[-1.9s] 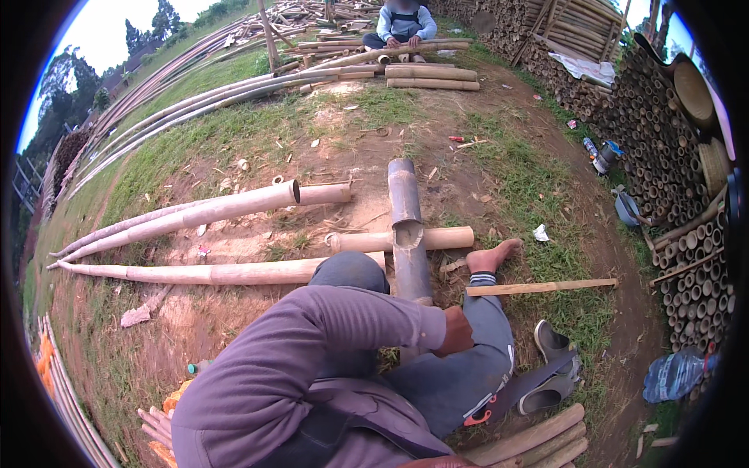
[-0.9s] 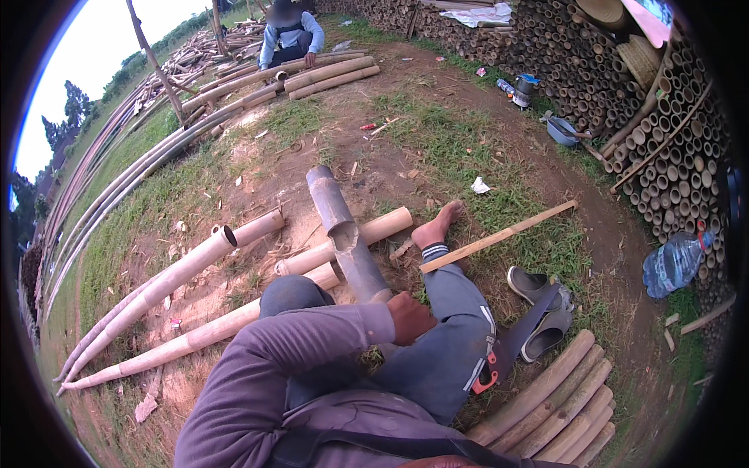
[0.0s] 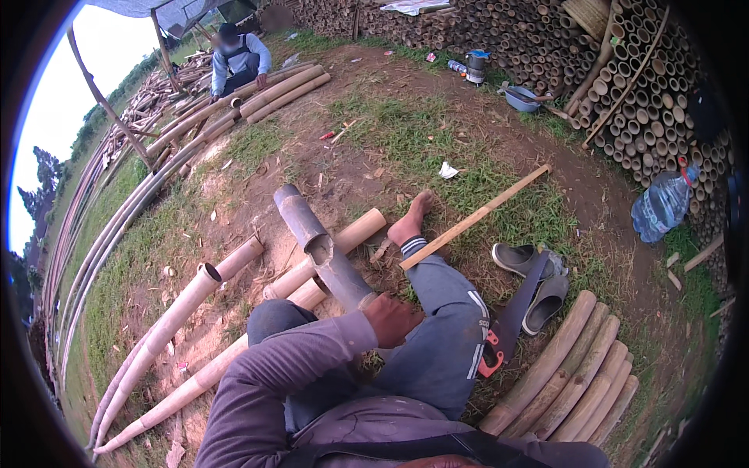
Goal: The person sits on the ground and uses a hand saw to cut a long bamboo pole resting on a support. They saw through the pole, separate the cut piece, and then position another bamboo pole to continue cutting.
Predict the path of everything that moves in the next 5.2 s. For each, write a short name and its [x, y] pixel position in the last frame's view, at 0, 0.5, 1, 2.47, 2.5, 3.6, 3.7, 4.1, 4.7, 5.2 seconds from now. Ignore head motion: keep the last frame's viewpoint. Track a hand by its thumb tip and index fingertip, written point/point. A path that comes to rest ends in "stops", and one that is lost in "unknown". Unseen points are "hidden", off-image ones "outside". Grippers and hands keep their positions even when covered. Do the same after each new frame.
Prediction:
left hand: [401, 332]/[411, 316] [404, 335]/[416, 315] [399, 338]/[413, 319] [406, 336]/[411, 323] [410, 336]/[415, 323] [409, 336]/[414, 319] [409, 337]/[414, 320] [408, 335]/[414, 322] [410, 332]/[416, 320] [419, 323]/[421, 303]

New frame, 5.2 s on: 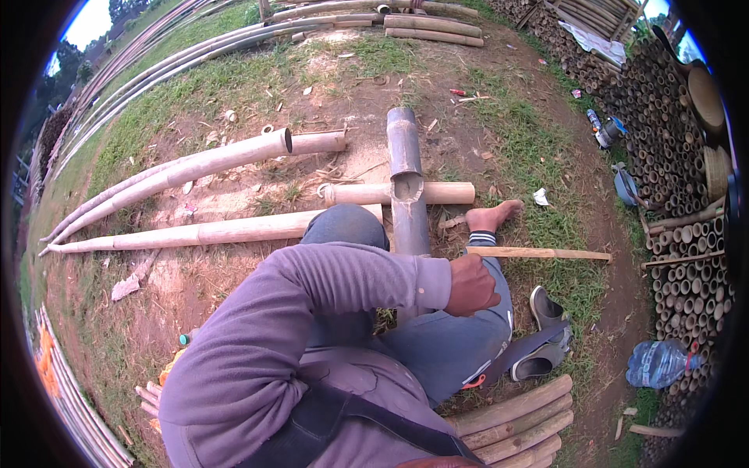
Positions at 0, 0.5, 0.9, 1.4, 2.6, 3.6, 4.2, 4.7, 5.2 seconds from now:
long pale bamboo pole: [234, 230] [249, 226] [241, 234] [303, 196] [391, 190] [465, 193] [472, 185] [445, 185] [447, 186]
thin flat bamboo measuring stick: [541, 253] [541, 253] [541, 253] [541, 253] [535, 259] [542, 172] [529, 171] [514, 161] [495, 165]
left hand: [463, 311]/[477, 296] [324, 233]/[319, 196] [299, 244]/[302, 218] [303, 215]/[311, 177] [370, 208]/[375, 174] [465, 198]/[468, 169] [478, 188]/[480, 165] [460, 170]/[464, 152] [459, 174]/[459, 160]
right hand: [482, 206]/[520, 199] [492, 237]/[524, 233] [493, 318]/[514, 308] [447, 285]/[461, 271] [525, 256]/[516, 263] [498, 164]/[494, 164] [483, 324]/[503, 320] [490, 317]/[506, 316] [490, 318]/[506, 317]

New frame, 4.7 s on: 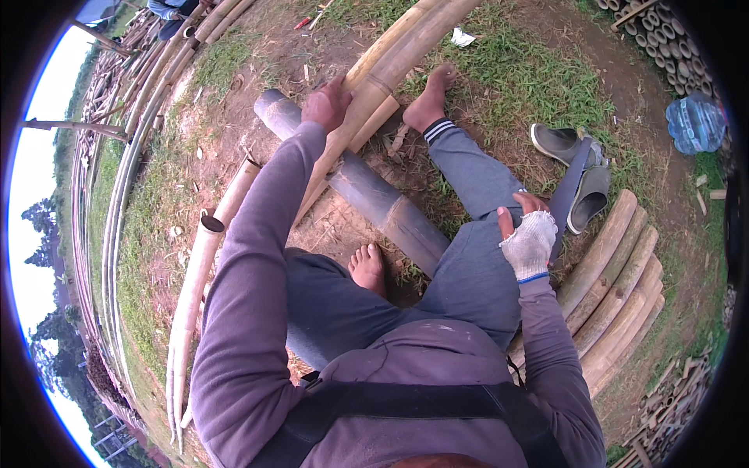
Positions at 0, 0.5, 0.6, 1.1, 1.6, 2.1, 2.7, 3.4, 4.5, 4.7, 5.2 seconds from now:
thin flat bamboo measuring stick: [392, 35] [382, 56] [379, 57] [392, 42] [414, 19] [413, 18] [412, 17] [412, 16] [413, 16] [416, 13] [420, 10]
left hand: [352, 93]/[341, 74] [357, 96]/[347, 82] [355, 96]/[345, 81] [353, 99]/[345, 84] [357, 99]/[349, 85] [361, 98]/[351, 84] [365, 98]/[356, 85] [359, 97]/[353, 85] [360, 98]/[353, 85] [357, 99]/[353, 89] [347, 96]/[343, 83]

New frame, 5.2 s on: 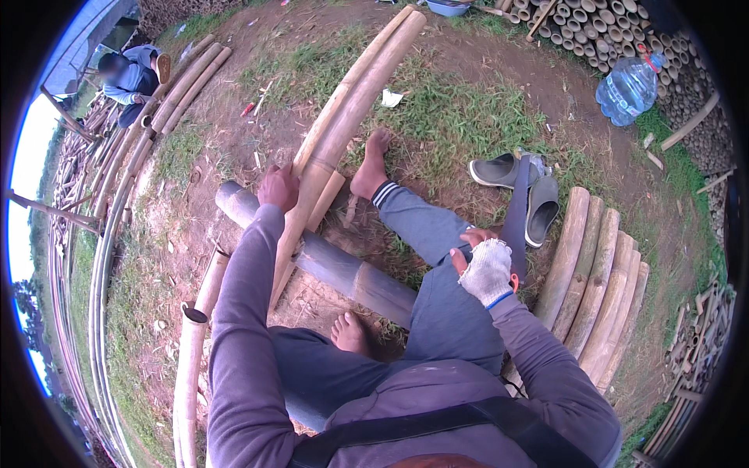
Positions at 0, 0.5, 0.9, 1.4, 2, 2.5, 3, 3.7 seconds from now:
thin flat bamboo measuring stick: [345, 85] [345, 85] [347, 87] [349, 86] [321, 122] [333, 121] [326, 137] [312, 156]
hand saw with orange handle: [515, 225] [515, 225] [515, 225] [515, 225] [515, 225] [515, 237] [507, 214] [338, 265]
left hand: [297, 179]/[291, 167] [298, 178]/[291, 162] [298, 178]/[291, 161] [302, 179]/[294, 165] [295, 182]/[288, 170] [308, 176]/[298, 161] [313, 176]/[301, 163] [302, 179]/[298, 166]

